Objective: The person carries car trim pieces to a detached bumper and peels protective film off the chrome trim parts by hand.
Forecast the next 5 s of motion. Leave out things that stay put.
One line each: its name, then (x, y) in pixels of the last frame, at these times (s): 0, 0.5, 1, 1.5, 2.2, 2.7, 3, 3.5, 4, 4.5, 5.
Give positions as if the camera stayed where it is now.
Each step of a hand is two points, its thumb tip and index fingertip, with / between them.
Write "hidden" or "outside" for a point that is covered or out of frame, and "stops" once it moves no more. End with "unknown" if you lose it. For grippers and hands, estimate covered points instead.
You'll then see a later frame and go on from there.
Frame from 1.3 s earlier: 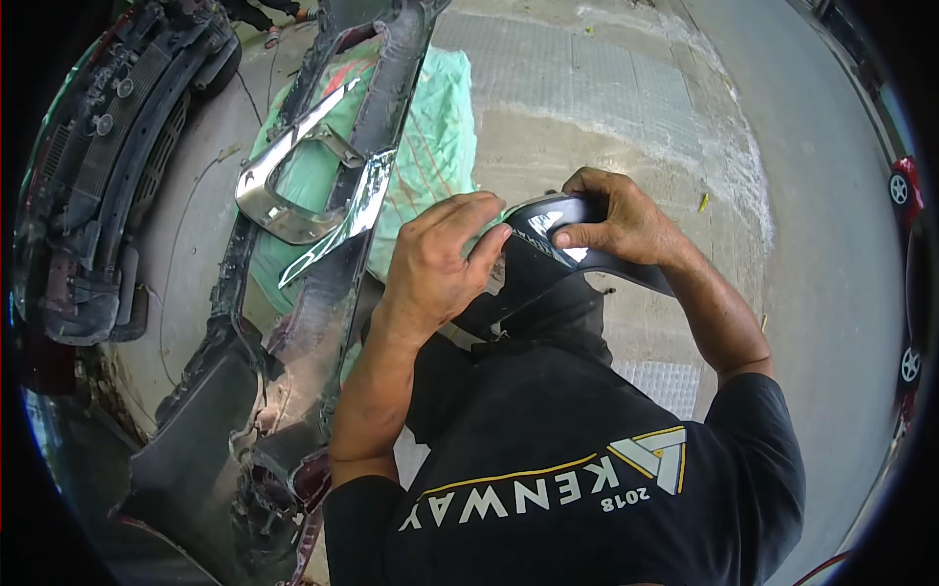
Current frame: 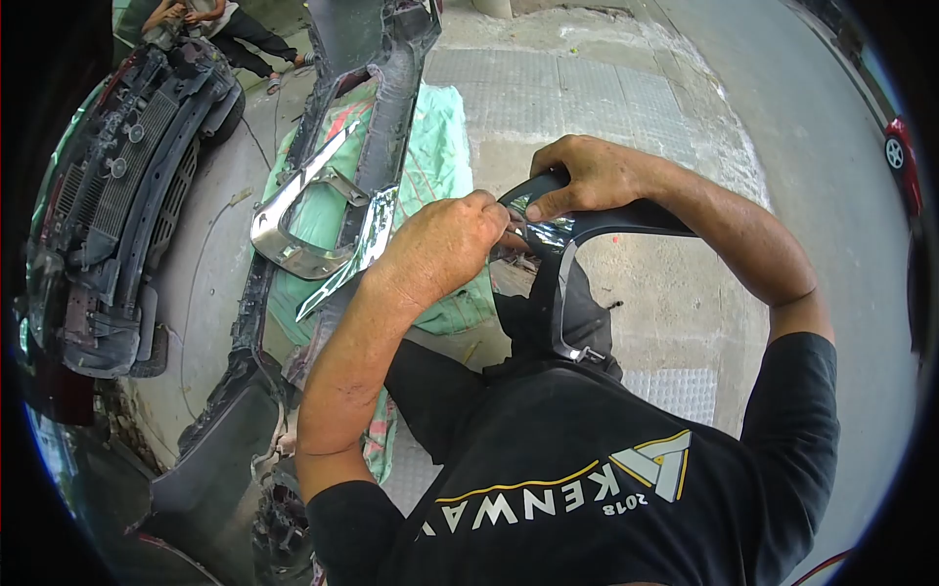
black V-shaped car trim piece: (594, 223) (591, 218) (583, 209) (546, 208) (521, 185) (498, 145) (498, 168) (513, 190) (533, 206) (521, 238) (507, 258)
left hand: (481, 233)/(487, 225) (484, 229)/(489, 218) (478, 230)/(481, 210) (452, 214)/(455, 237) (374, 239)/(394, 247) (401, 212)/(415, 223) (458, 212)/(475, 227) (554, 120)/(537, 130) (574, 130)/(557, 163) (568, 181)/(553, 202) (549, 195)/(536, 203)
right hand: (538, 222)/(548, 190) (531, 222)/(543, 194) (522, 207)/(532, 190) (590, 152)/(581, 135) (724, 117)/(709, 96) (677, 50)/(663, 32) (585, 28)/(573, 13) (541, 24)/(532, 9) (570, 19)/(566, 24) (568, 60)/(561, 76) (540, 104)/(493, 55)

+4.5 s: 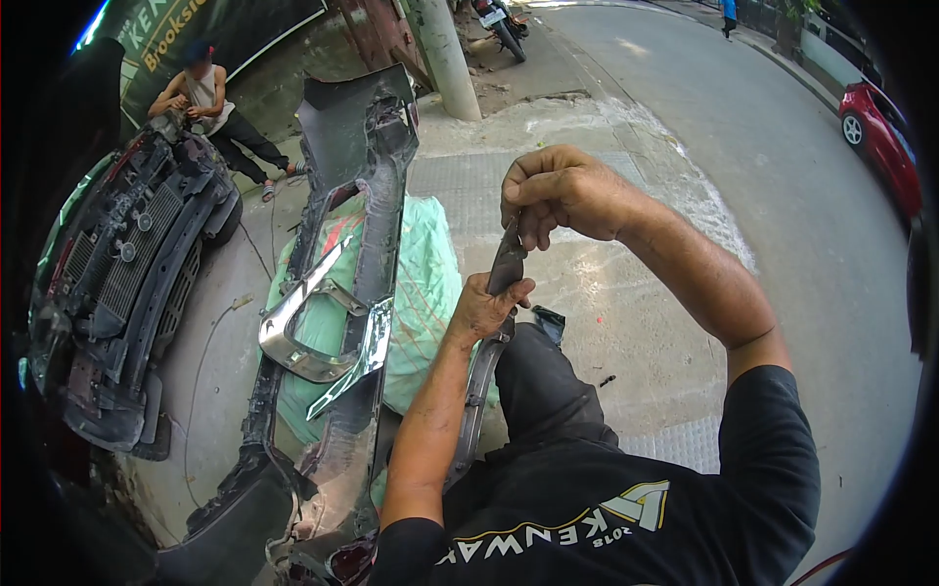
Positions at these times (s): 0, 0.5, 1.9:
black V-shaped car trim piece: (496, 334) (486, 351) (487, 375)
left hand: (532, 281)/(523, 300) (518, 295)/(509, 303) (517, 328)/(513, 334)
right hand: (509, 194)/(507, 206) (490, 237)/(455, 202) (478, 273)/(452, 263)

